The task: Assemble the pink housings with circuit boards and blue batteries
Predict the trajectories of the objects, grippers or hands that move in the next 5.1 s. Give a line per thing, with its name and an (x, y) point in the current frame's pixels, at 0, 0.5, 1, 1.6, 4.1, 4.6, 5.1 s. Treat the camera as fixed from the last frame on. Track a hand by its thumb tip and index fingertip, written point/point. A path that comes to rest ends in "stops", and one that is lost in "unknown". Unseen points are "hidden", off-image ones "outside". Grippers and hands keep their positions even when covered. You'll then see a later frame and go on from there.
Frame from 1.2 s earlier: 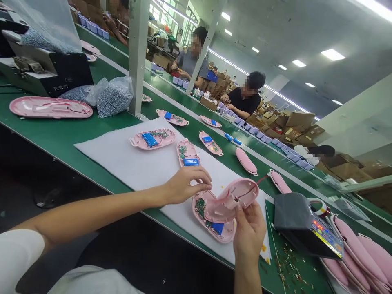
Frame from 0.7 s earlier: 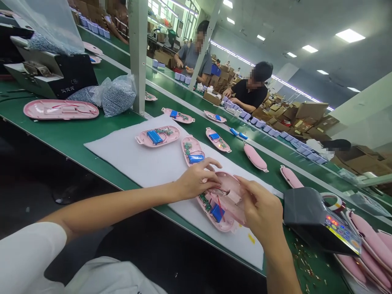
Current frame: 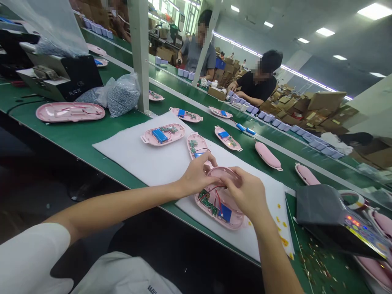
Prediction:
pink housing cover with wires: (224, 180) (223, 182) (222, 184) (224, 188) hidden (277, 160) (277, 160)
pink housing with circuit board and blue battery: (227, 138) (227, 138) (227, 138) (227, 138) hidden (238, 210) (230, 211)
right hand: (228, 177)/(225, 176) (307, 207)/(290, 199) outside/(365, 261) (219, 175)/(219, 180) unknown

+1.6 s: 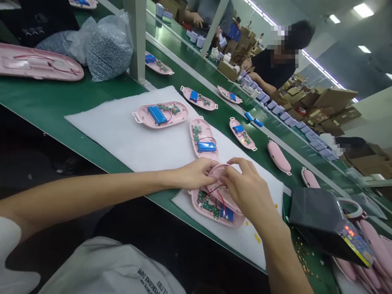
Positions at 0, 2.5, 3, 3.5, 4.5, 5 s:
pink housing cover with wires: (225, 185) hidden (282, 158) stops
pink housing with circuit board and blue battery: (243, 135) hidden (239, 212) (231, 212) stops
pink housing cover with wires: hidden hidden hidden (247, 198) hidden (228, 189)

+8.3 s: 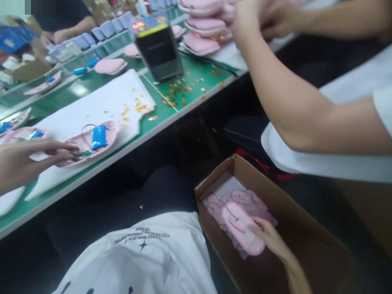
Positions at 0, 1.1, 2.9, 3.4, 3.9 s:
pink housing with circuit board and blue battery: (91, 143) (66, 160) stops
pink housing cover with wires: (243, 227) (68, 130) (83, 137) (89, 135) (88, 130)
left hand: (71, 152)/(80, 151) outside (26, 141)/(34, 141) (39, 149)/(40, 139) (34, 150)/(33, 142)
right hand: (247, 222)/(248, 228) outside/(20, 131) (112, 45)/(129, 63) (19, 138)/(42, 141) (40, 140)/(54, 136)

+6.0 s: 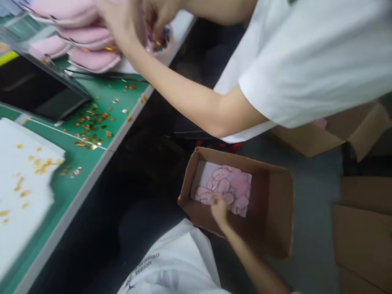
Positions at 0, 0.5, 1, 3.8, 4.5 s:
pink housing cover with wires: hidden hidden (214, 178) outside outside

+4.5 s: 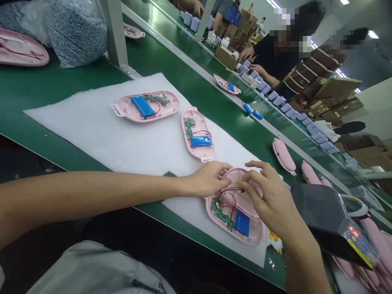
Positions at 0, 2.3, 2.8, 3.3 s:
pink housing cover with wires: (241, 189) hidden hidden (274, 144)

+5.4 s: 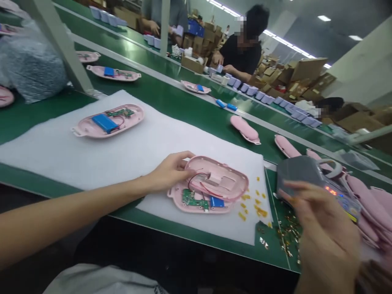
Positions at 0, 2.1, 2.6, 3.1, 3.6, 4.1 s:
pink housing cover with wires: (217, 178) hidden (207, 108) stops
pink housing with circuit board and blue battery: (110, 121) hidden hidden (185, 180) (183, 184) (183, 184)
pink housing cover with wires: hidden hidden hidden hidden (198, 170) (187, 159)

